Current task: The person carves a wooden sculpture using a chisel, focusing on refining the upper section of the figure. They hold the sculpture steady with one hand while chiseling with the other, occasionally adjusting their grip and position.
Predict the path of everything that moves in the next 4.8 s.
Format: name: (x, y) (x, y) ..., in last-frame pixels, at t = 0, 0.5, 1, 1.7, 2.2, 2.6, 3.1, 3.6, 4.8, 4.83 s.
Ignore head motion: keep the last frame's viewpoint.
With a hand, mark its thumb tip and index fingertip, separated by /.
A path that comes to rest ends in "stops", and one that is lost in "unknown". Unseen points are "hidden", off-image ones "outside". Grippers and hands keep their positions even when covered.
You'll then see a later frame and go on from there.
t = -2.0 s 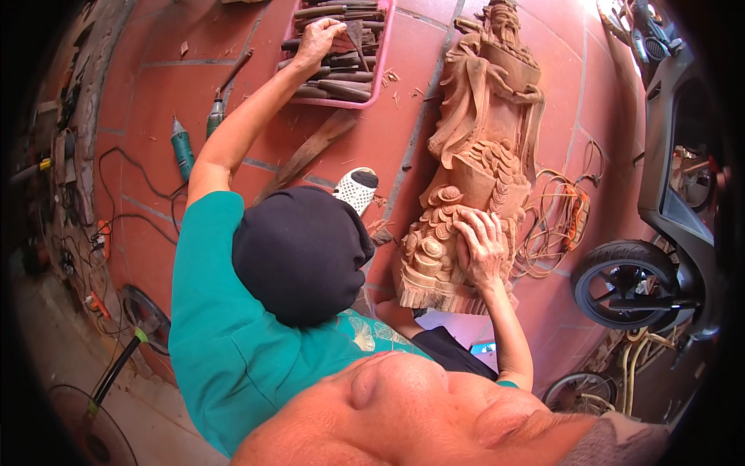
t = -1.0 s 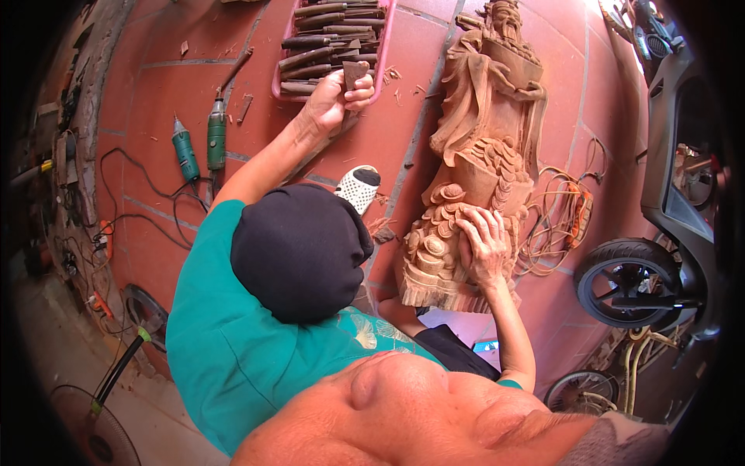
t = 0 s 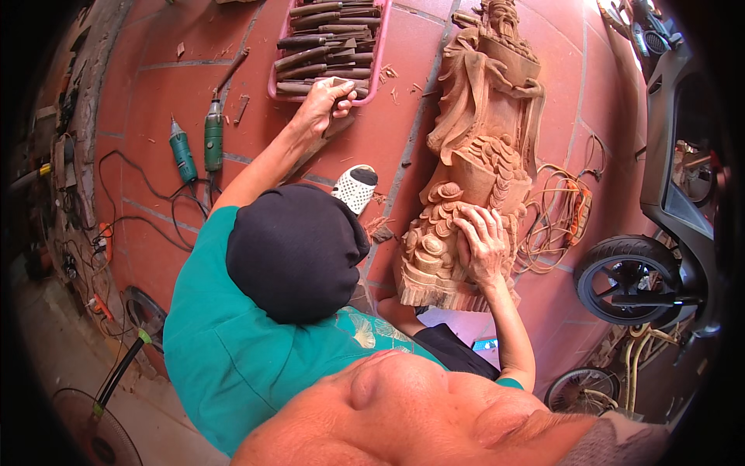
left hand: (350, 79)/(350, 87) (344, 75)/(341, 86) (347, 81)/(347, 87) (352, 12)/(362, 6) (347, 18)/(347, 15) (353, 16)/(354, 13) (361, 16)/(364, 14) (364, 14)/(365, 14) (340, 20)/(352, 16) (338, 19)/(349, 14)

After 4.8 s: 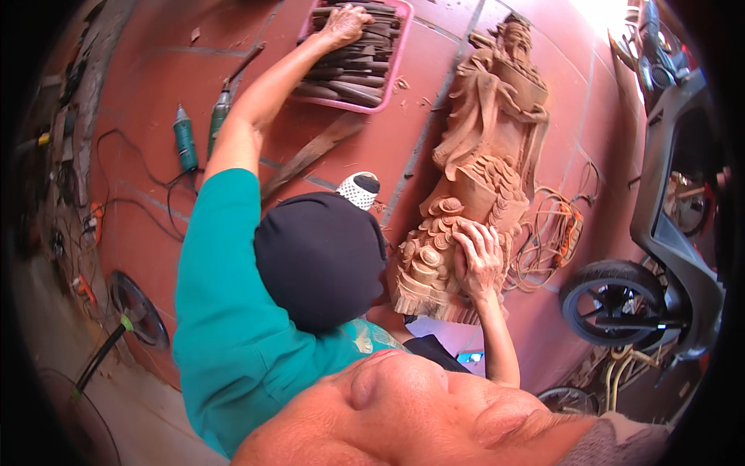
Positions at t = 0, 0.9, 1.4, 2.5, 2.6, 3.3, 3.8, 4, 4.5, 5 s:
flat metal chisel: hidden hidden hidden hidden hidden hidden (499, 88) (500, 81) (493, 75) (492, 73)
left hand: (357, 22)/(368, 19) (308, 199)/(315, 196) (283, 163)/(291, 156) (243, 90)/(242, 80) (239, 93)/(244, 81) (344, 33)/(362, 38) (497, 98)/(494, 83) (490, 94)/(489, 83) (482, 82)/(481, 76) (484, 76)/(481, 74)
right hand: (461, 246)/(459, 233) (466, 236)/(462, 226) (493, 255)/(493, 243) (508, 277)/(512, 268) (510, 274)/(514, 265) (516, 256)/(521, 241) (544, 177)/(550, 168) (504, 168)/(513, 165) stops

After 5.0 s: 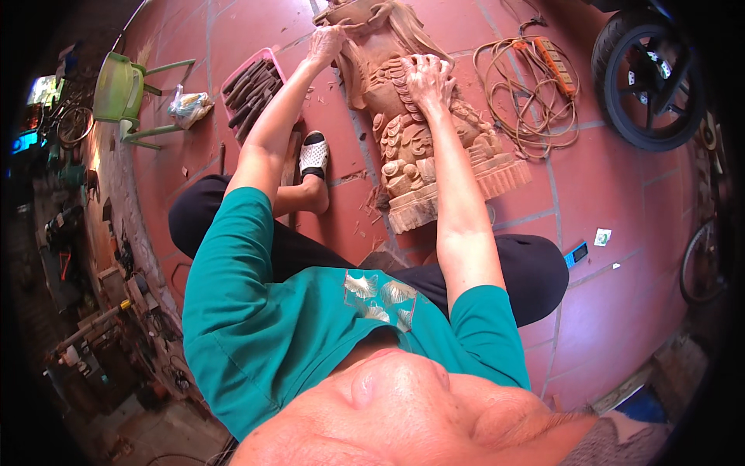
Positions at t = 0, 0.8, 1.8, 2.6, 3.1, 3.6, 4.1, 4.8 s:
flat metal chisel: (346, 27) (350, 27) (359, 43) (352, 48) (365, 65) (363, 73) (350, 53) (359, 69)
left hand: (343, 34)/(342, 35) (348, 38)/(347, 39) (356, 46)/(355, 48) (356, 55)/(356, 57) (366, 72)/(364, 73) (360, 85)/(358, 86) (350, 54)/(350, 48) (363, 77)/(363, 76)

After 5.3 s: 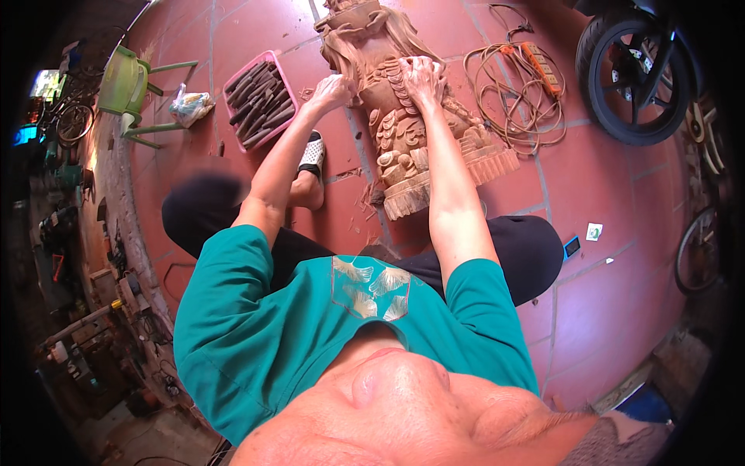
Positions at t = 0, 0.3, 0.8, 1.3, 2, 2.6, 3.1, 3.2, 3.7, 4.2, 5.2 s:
flat metal chisel: (350, 82) (333, 27) (344, 27) (356, 29) (363, 29) (360, 31) (364, 38) (362, 38) (359, 34) (345, 34) (365, 36)
left hand: (349, 92)/(353, 90) (329, 33)/(333, 31) (339, 28)/(339, 25) (349, 32)/(350, 29) (356, 34)/(358, 29) (352, 30)/(355, 29) (359, 43)/(360, 39) (356, 43)/(358, 39) (353, 41)/(353, 36) (338, 39)/(339, 34) (360, 42)/(361, 40)
right hand: (401, 61)/(409, 60) (397, 62)/(406, 58) (390, 79)/(401, 67) unknown

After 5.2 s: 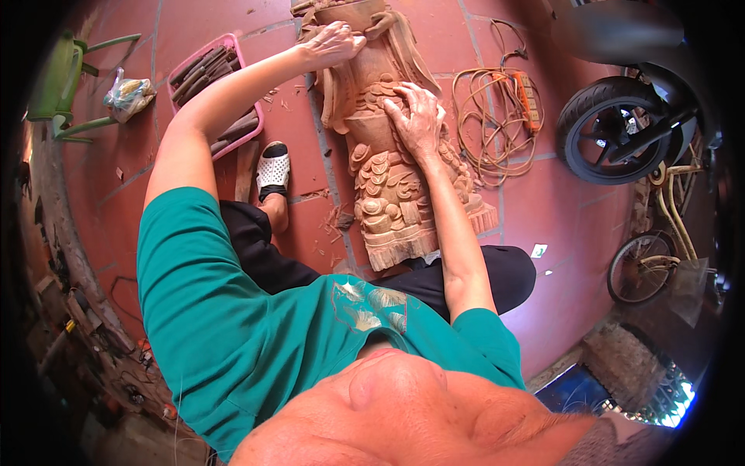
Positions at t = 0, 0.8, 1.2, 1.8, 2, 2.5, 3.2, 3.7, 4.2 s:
flat metal chisel: (357, 36) (372, 48) (351, 32) (362, 38) (347, 32) (340, 33) (332, 18) (325, 10) (316, 11)
left hand: (349, 43)/(351, 40) (366, 46)/(362, 42) (335, 40)/(335, 39) (350, 46)/(347, 42) (334, 43)/(334, 38) (327, 38)/(338, 31) (324, 26)/(328, 20) (315, 15)/(325, 10) (313, 17)/(313, 15)

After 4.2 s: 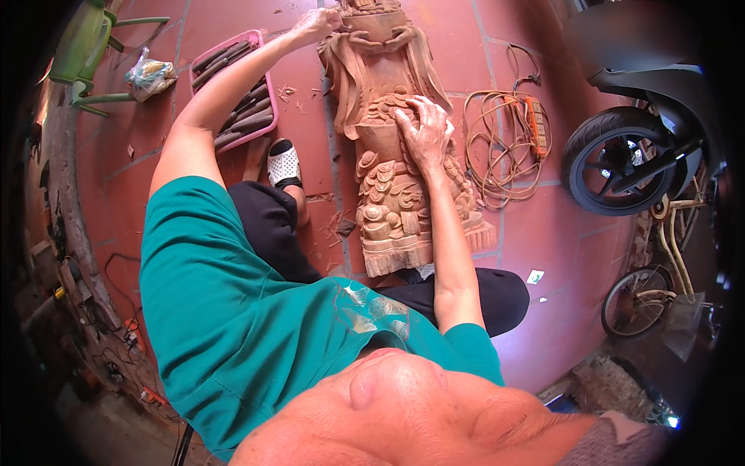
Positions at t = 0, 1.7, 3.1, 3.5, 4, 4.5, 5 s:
flat metal chisel: (341, 20) (326, 28) (352, 13) (359, 9) (355, 9) (336, 7) (343, 15)
left hand: (337, 25)/(337, 23) (334, 33)/(322, 31) (351, 24)/(345, 20) (346, 21)/(344, 19) (348, 18)/(344, 21) (324, 18)/(323, 16) (338, 24)/(343, 20)

